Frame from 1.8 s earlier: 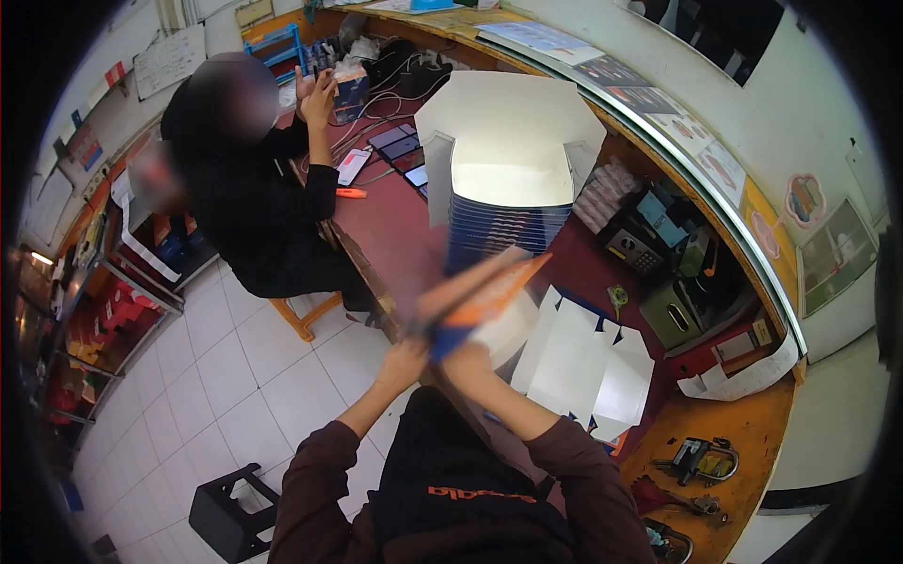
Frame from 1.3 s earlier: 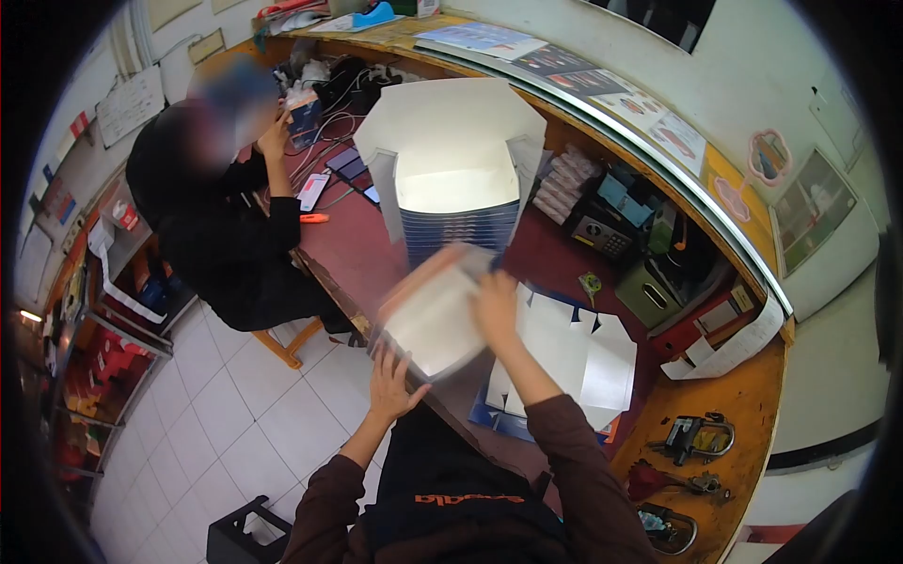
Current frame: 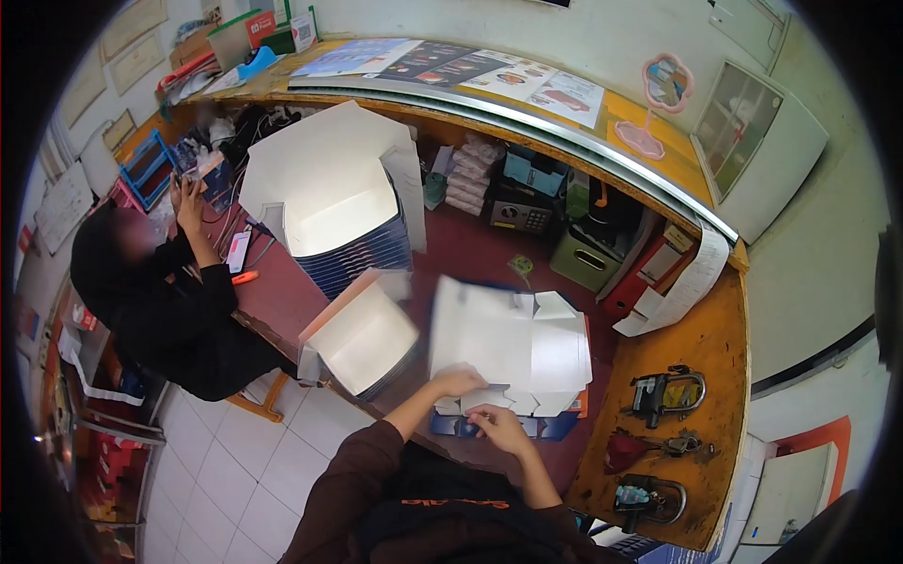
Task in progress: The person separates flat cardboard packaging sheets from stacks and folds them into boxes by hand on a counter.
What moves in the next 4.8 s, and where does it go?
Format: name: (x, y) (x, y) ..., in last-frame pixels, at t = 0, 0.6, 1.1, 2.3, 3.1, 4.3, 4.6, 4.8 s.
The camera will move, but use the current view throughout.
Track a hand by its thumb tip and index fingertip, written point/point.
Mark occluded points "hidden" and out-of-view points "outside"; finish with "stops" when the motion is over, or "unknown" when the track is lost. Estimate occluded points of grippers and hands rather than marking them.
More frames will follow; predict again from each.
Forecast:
blue and orange cardboard box: (508, 341) (513, 304) (463, 324) (471, 388) (510, 359) (473, 352) (453, 356) (453, 390)
left hand: (484, 381)/(483, 383) (463, 341)/(467, 342) (494, 405)/(492, 381) (351, 392)/(416, 361) (462, 394)/(465, 381) (408, 379)/(422, 376) (428, 381)/(426, 393) (441, 420)/(432, 423)
right hand: (473, 416)/(469, 414) (467, 417)/(463, 409) (566, 419)/(570, 420) (582, 405)/(569, 375) (573, 393)/(578, 366) (496, 378)/(506, 352) (474, 387)/(489, 360) (473, 380)/(479, 362)

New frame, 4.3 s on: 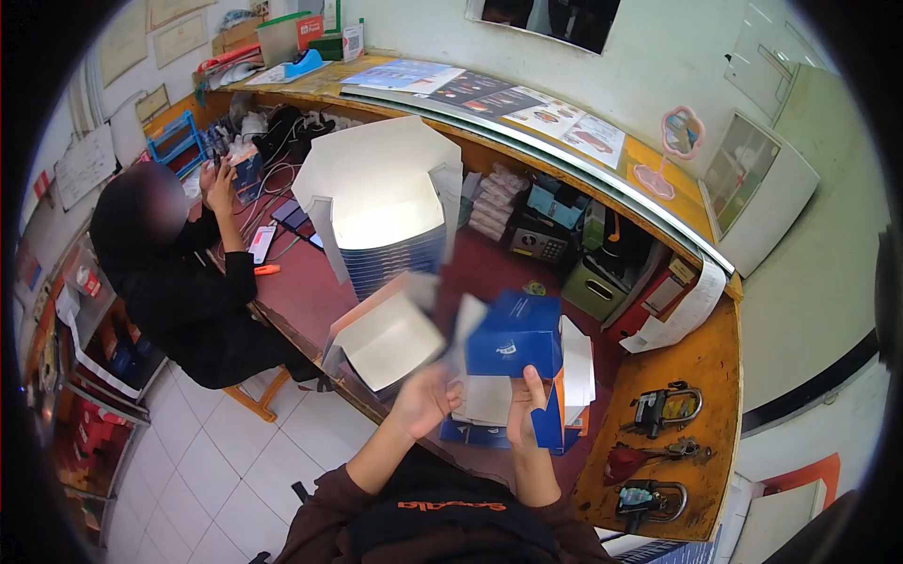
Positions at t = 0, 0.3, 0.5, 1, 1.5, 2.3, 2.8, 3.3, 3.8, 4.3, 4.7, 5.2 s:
blue and orange cardboard box: (514, 343) (486, 347) (466, 382) (410, 342) (361, 336) (377, 340) (381, 332) (370, 337) stops
blue and orange cardboard box: (573, 367) (573, 367) (573, 367) (573, 367) (573, 367) (573, 367) (573, 367) (524, 354) (550, 333) (492, 306) (525, 348) (548, 365)
left hand: (445, 368)/(458, 367) (462, 373)/(458, 385) (470, 410)/(459, 415) (397, 403)/(393, 382) (366, 405)/(369, 401) (362, 396)/(362, 382) (390, 397)/(370, 385) (494, 421)/(501, 393) (503, 355)/(503, 355) (504, 386)/(503, 362) (473, 345)/(497, 320) (448, 354)/(474, 353)
right hand: (529, 369)/(537, 348) (506, 379)/(519, 357) (503, 375)/(507, 361) (414, 413)/(425, 407) (374, 390)/(388, 386) (372, 384)/(379, 383) (420, 309)/(429, 314) (512, 342)/(493, 342) (484, 418)/(482, 418) (579, 397)/(586, 396) (568, 406)/(578, 377) (502, 419)/(522, 390)

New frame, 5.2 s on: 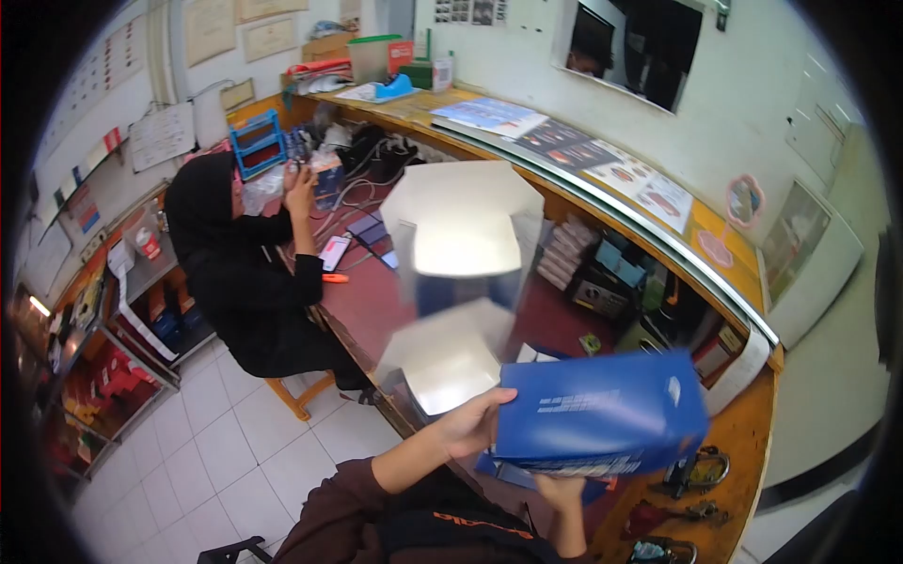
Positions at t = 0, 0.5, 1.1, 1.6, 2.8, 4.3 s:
blue and orange cardboard box: (595, 413) (529, 401) (556, 371) (565, 366) (498, 373) (450, 368)
left hand: (511, 389)/(533, 391) (499, 456)/(525, 476) (520, 411)/(520, 391) (531, 420)/(545, 412) (437, 413)/(435, 396) (414, 423)/(422, 410)
right hand: (542, 458)/(566, 433) (598, 442)/(601, 415) (626, 430)/(620, 406) (580, 422)/(588, 412) (471, 435)/(467, 435) (428, 407)/(431, 405)

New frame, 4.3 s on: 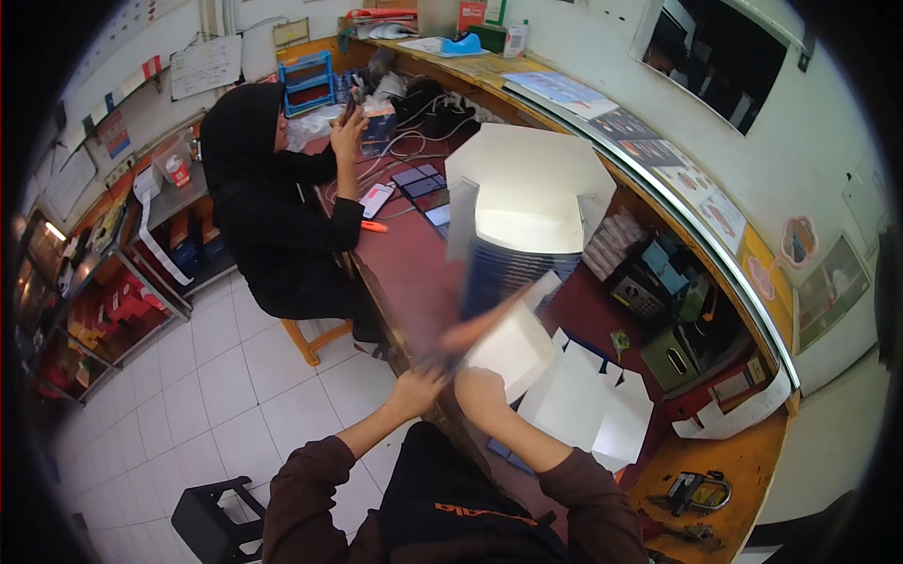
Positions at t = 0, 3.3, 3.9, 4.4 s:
blue and orange cardboard box: (497, 343) (502, 376) stops
blue and orange cardboard box: (590, 406) (604, 331) (574, 371) (597, 363)
left hand: (442, 393)/(452, 381) (588, 423)/(593, 392) (554, 425)/(587, 385) (573, 434)/(553, 439)
right hand: (461, 379)/(465, 377) (613, 457)/(607, 440) (656, 459)/(653, 435) (655, 499)/(683, 459)

